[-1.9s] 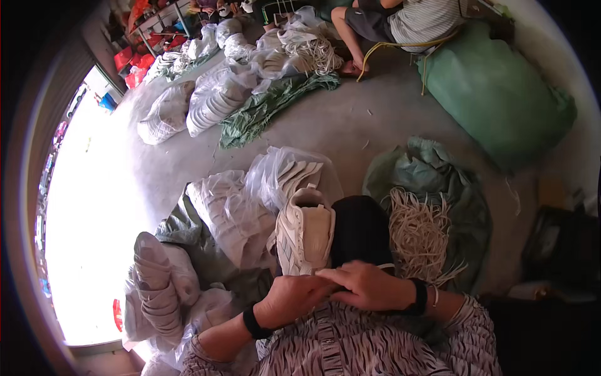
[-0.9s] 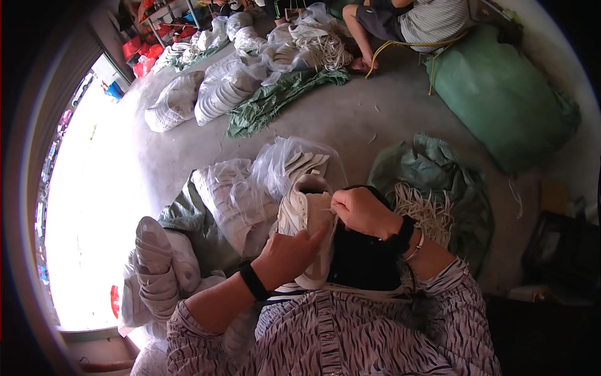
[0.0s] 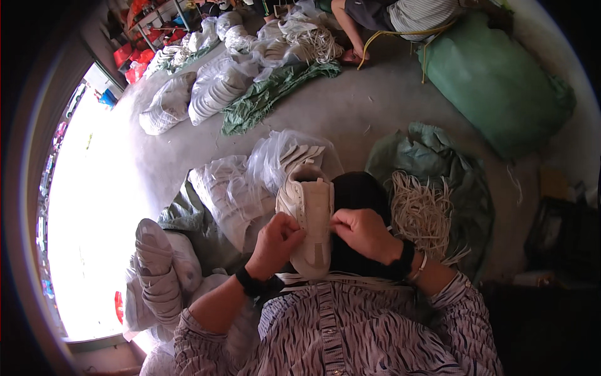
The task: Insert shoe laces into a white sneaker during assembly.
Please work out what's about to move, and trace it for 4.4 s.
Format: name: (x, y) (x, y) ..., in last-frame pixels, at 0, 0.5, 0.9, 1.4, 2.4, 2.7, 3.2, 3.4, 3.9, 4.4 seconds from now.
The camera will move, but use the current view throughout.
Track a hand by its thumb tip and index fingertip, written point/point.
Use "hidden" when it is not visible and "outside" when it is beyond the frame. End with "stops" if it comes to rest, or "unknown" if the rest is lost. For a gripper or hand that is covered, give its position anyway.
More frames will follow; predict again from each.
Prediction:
white shoelace: (329, 224) (325, 235) (324, 236) (324, 238) (321, 239) (322, 234) (313, 236) (314, 230) (312, 237) (302, 253)
left hand: (301, 235)/(293, 231) (312, 235)/(293, 229) (311, 235)/(293, 229) (313, 236)/(296, 229) (305, 247)/(311, 230) (307, 245)/(312, 229) (306, 244)/(306, 240) (307, 237)/(305, 236) (209, 190)/(218, 194) (105, 227)/(107, 219)
right hand: (332, 228)/(336, 227) (332, 231)/(336, 230) (331, 239)/(335, 235) (326, 236)/(329, 236) (331, 243)/(335, 240) (326, 232)/(329, 230) (319, 236)/(321, 233) (318, 232)/(320, 228) (359, 244)/(358, 251) (535, 190)/(532, 180)

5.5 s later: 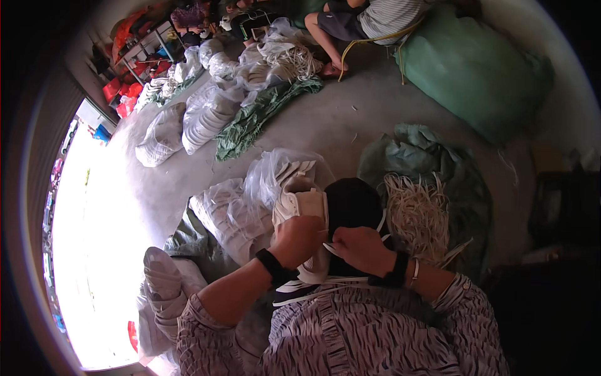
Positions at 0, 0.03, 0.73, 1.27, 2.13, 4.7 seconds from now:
white sneaker upper: (302, 226) (303, 226) (306, 227) (307, 225) (304, 223) (313, 212)
white shoelace: (328, 246) (328, 247) (323, 246) (325, 248) (324, 233) hidden
left hand: (322, 231)/(316, 231) (322, 232)/(316, 233) (319, 235)/(316, 233) (321, 235)/(318, 231) (319, 244)/(322, 235) (331, 231)/(325, 228)

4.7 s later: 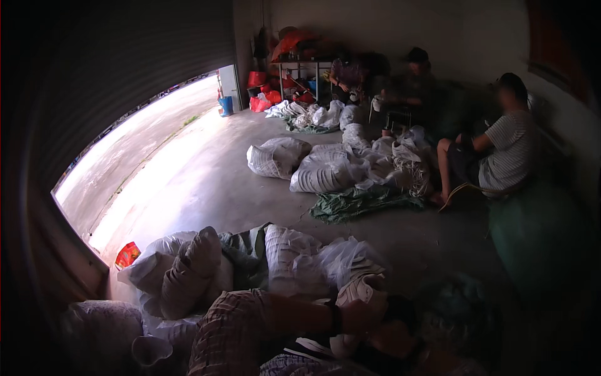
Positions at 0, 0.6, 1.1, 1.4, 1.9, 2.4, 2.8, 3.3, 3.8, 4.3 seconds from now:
white sneaker upper: (362, 305) (353, 315) (367, 315) (354, 316) (355, 314) (360, 307) (358, 311) (361, 309) (364, 311) (357, 313)
white shoelace: hidden (367, 334) (386, 345) (366, 328) (362, 331) (359, 320) (360, 327) (363, 321) (368, 315) (372, 309)
left hand: (368, 327)/(365, 322) (372, 297)/(377, 292) (348, 309)/(352, 300) (341, 325)/(340, 326) (341, 327)/(337, 326) (343, 326)/(338, 327) (349, 326)/(346, 324) (355, 321)/(357, 315) (367, 318)/(371, 312) (370, 305)/(374, 301)
right hand: (366, 340)/(370, 337) (375, 335)/(374, 325) (509, 328)/(505, 326) (426, 316)/(417, 319) (387, 312)/(382, 316) (362, 318)/(357, 329) (363, 321)/(358, 331) (357, 330)/(356, 325) (366, 324)/(364, 319) (385, 287)/(383, 286)

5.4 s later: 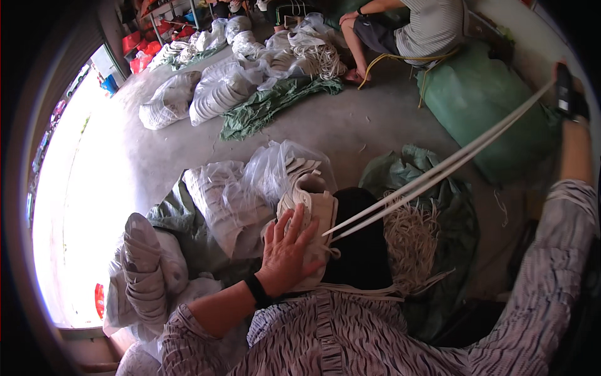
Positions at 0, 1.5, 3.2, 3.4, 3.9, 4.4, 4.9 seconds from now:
white sneaker upper: (310, 228) (292, 237) (292, 235) stops
white shoelace: (413, 191) (315, 241) (308, 210) (309, 211) (321, 206) (320, 205) (327, 197)
left hand: (318, 264)/(316, 222) (296, 263)/(291, 255) (294, 269)/(304, 256) (300, 264)/(307, 253) (300, 258)/(297, 253) (305, 261)/(303, 254) (303, 296)/(309, 283)
right hand: (539, 66)/(537, 59) (313, 258)/(319, 273) (310, 183)/(318, 198) (319, 195)/(324, 207) (341, 183)/(344, 198) (331, 165)/(333, 183) (358, 119)/(367, 137)

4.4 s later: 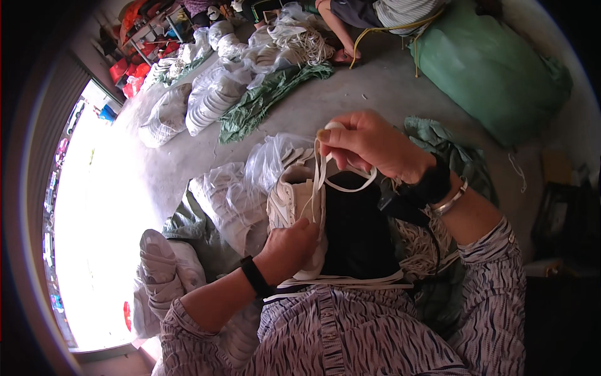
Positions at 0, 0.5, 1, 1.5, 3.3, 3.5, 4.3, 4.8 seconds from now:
white sneaker upper: (298, 216) (299, 216) (299, 215) (303, 255) (300, 223) stops
white shoelace: (320, 180) (329, 173) (278, 179) (293, 255) (316, 235) (314, 233) (308, 235) (309, 236)
left hand: (315, 245)/(311, 237) (316, 283)/(321, 268) (307, 277)/(317, 262) (281, 225)/(282, 216) (279, 230)/(281, 231) (284, 242)/(283, 248) (285, 237)/(285, 244) (288, 235)/(287, 238)
right hand: (321, 133)/(328, 153) (350, 87)/(362, 103) (259, 136)/(304, 135) (268, 249)/(281, 222) (338, 201)/(334, 196) (338, 206)/(329, 202) (333, 229)/(338, 228) (335, 234)/(332, 230)

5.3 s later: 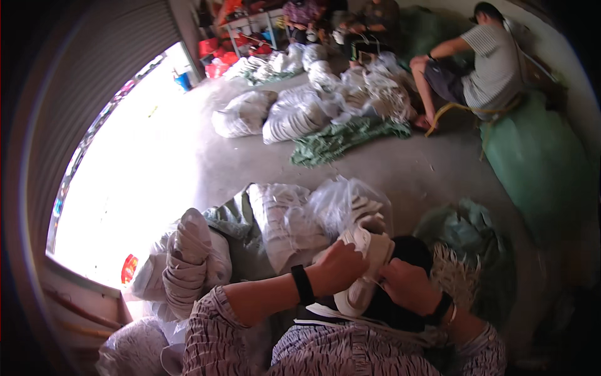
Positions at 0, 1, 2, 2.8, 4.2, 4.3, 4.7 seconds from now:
white shoelace: (370, 279) (372, 283) (370, 282) hidden (364, 272) (359, 272) (372, 277)
left hand: (356, 271)/(358, 267) (371, 255)/(377, 249) (372, 270)/(380, 264) (390, 278)/(392, 271) (189, 188)/(192, 195) (217, 204)/(219, 208) (339, 281)/(355, 276)
right hand: (387, 283)/(385, 276) (386, 285)/(381, 275) (380, 284)/(379, 277) (394, 291)/(387, 281) (532, 295)/(527, 291) (489, 247)/(484, 245) (381, 303)/(379, 300)

